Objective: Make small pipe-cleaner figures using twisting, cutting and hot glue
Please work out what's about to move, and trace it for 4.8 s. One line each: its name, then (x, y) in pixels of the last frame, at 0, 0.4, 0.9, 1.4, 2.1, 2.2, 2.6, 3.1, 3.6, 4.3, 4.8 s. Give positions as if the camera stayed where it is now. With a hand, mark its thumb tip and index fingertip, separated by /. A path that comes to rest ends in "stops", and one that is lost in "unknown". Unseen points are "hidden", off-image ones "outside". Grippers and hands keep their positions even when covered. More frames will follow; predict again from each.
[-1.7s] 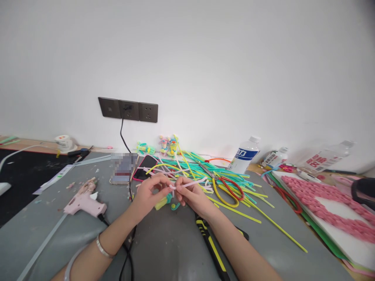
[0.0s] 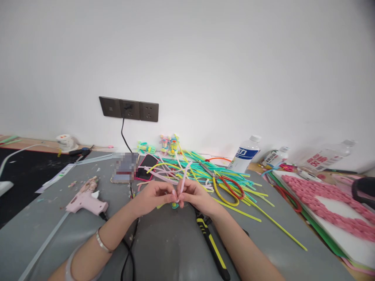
pale pink pipe cleaner: (180, 191) (179, 186) (178, 186) (177, 183) (177, 176) (177, 175) (176, 182) (175, 184) (176, 189) (176, 192) (176, 192)
left hand: (180, 196)/(175, 203) (178, 189)/(175, 191) (177, 186)/(172, 192) (173, 180)/(171, 183) (168, 175)/(169, 178) (169, 176)/(170, 178) (176, 181)/(172, 185) (172, 178)/(169, 182) (175, 185)/(171, 189) (178, 191)/(170, 190) (178, 192)/(172, 192)
right hand: (178, 197)/(178, 196) (178, 188)/(178, 190) (180, 183)/(178, 187) (180, 180)/(180, 184) (185, 172)/(186, 177) (183, 174)/(184, 178) (178, 180)/(178, 184) (175, 185)/(176, 189) (173, 193)/(176, 190) (173, 198)/(174, 193) (174, 200)/(176, 193)

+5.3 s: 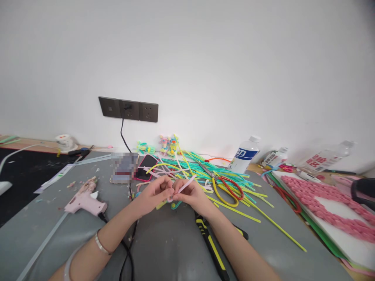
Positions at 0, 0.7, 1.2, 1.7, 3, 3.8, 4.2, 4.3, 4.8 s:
pale pink pipe cleaner: (175, 193) (177, 188) (177, 187) (177, 183) (173, 183) (176, 191) (175, 191) (175, 187) (176, 193)
left hand: (177, 190)/(171, 192) (175, 191)/(172, 193) (174, 191)/(172, 194) (172, 186)/(171, 188) (170, 180)/(169, 181) (177, 196)/(174, 203) (177, 199)/(175, 203) (177, 193)/(174, 198) (180, 201)/(172, 206)
right hand: (173, 197)/(177, 195) (176, 187)/(179, 190) (176, 187)/(179, 189) (180, 181)/(180, 181) (175, 185)/(177, 187) (177, 196)/(177, 197) (178, 195)/(180, 194) (178, 189)/(180, 189) (177, 198)/(174, 188)

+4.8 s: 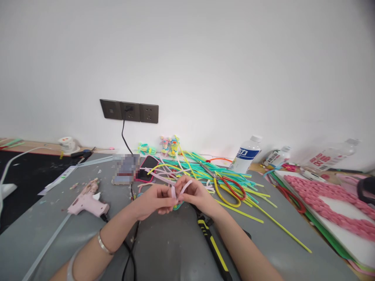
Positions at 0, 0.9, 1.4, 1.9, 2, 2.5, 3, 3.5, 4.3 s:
pale pink pipe cleaner: (177, 194) (176, 215) (176, 186) (176, 186) (175, 186) (174, 185) (174, 186) (173, 187) (174, 190)
left hand: (181, 202)/(174, 206) (179, 225)/(172, 226) (175, 190)/(174, 187) (174, 189)/(174, 188) (173, 189)/(174, 188) (175, 187)/(173, 183) (175, 184)/(172, 187) (175, 184)/(169, 187) (179, 190)/(168, 185)
right hand: (178, 199)/(175, 189) (177, 210)/(176, 207) (178, 186)/(181, 188) (177, 186)/(181, 188) (176, 187)/(180, 189) (180, 186)/(178, 188) (176, 189)/(176, 192) (177, 187)/(178, 191) (183, 195)/(182, 190)

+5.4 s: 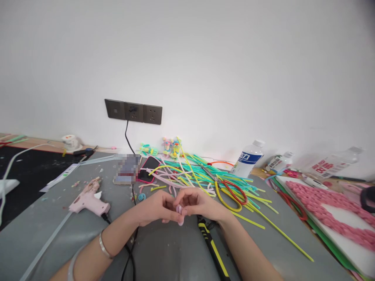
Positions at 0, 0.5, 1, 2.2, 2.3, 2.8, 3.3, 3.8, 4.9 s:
pale pink pipe cleaner: (180, 214) (177, 189) (177, 189) (180, 186) (180, 187) (181, 194) (181, 195) (179, 192) (181, 197)
left hand: (186, 220)/(182, 219) (180, 190)/(176, 193) (179, 188)/(175, 190) (177, 183)/(172, 192) (178, 184)/(172, 192) (183, 199)/(174, 207) (183, 202)/(179, 206) (179, 196)/(178, 201) (185, 199)/(178, 207)
right hand: (182, 214)/(177, 206) (181, 192)/(181, 192) (185, 185)/(189, 189) (181, 189)/(185, 192) (180, 192)/(184, 196) (183, 189)/(186, 191) (180, 186)/(186, 189) (179, 183)/(185, 189) (182, 188)/(180, 194)

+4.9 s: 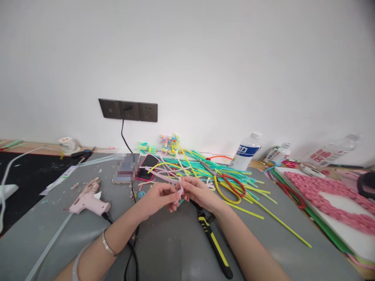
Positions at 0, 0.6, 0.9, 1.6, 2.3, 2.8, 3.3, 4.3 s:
pale pink pipe cleaner: (179, 193) (181, 191) (180, 182) (176, 185) stops
left hand: (184, 195)/(177, 203) (182, 199)/(177, 206) (179, 187)/(178, 185) (174, 182)/(176, 185) (176, 185)/(177, 190) (179, 189)/(177, 198) (180, 188)/(175, 198) (179, 189)/(170, 198)
right hand: (180, 184)/(179, 190) (178, 196)/(182, 197) (182, 182)/(184, 186) (178, 189)/(174, 192) (175, 189)/(178, 189) (176, 194)/(175, 187) (179, 189)/(178, 186) (177, 185)/(177, 188)

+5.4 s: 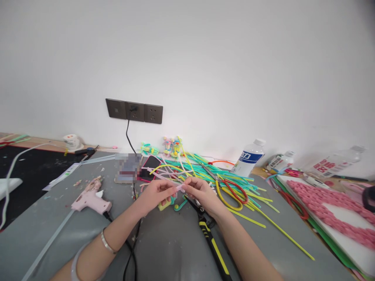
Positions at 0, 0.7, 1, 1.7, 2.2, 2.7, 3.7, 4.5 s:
pale pink pipe cleaner: (179, 188) (178, 189) (178, 191) (178, 196) (178, 192) (180, 189) (179, 188) (168, 177)
left hand: (179, 187)/(176, 195) (181, 191)/(177, 198) (181, 192)/(175, 200) (183, 198)/(174, 204) (182, 194)/(173, 202) (176, 183)/(178, 192) (181, 189)/(176, 193) (171, 178)/(168, 179)
right hand: (182, 185)/(185, 190) (180, 187)/(181, 187) (180, 192)/(179, 186) (182, 193)/(180, 194) (183, 189)/(180, 192) (186, 185)/(183, 187) (185, 185)/(180, 184) (198, 178)/(193, 179)

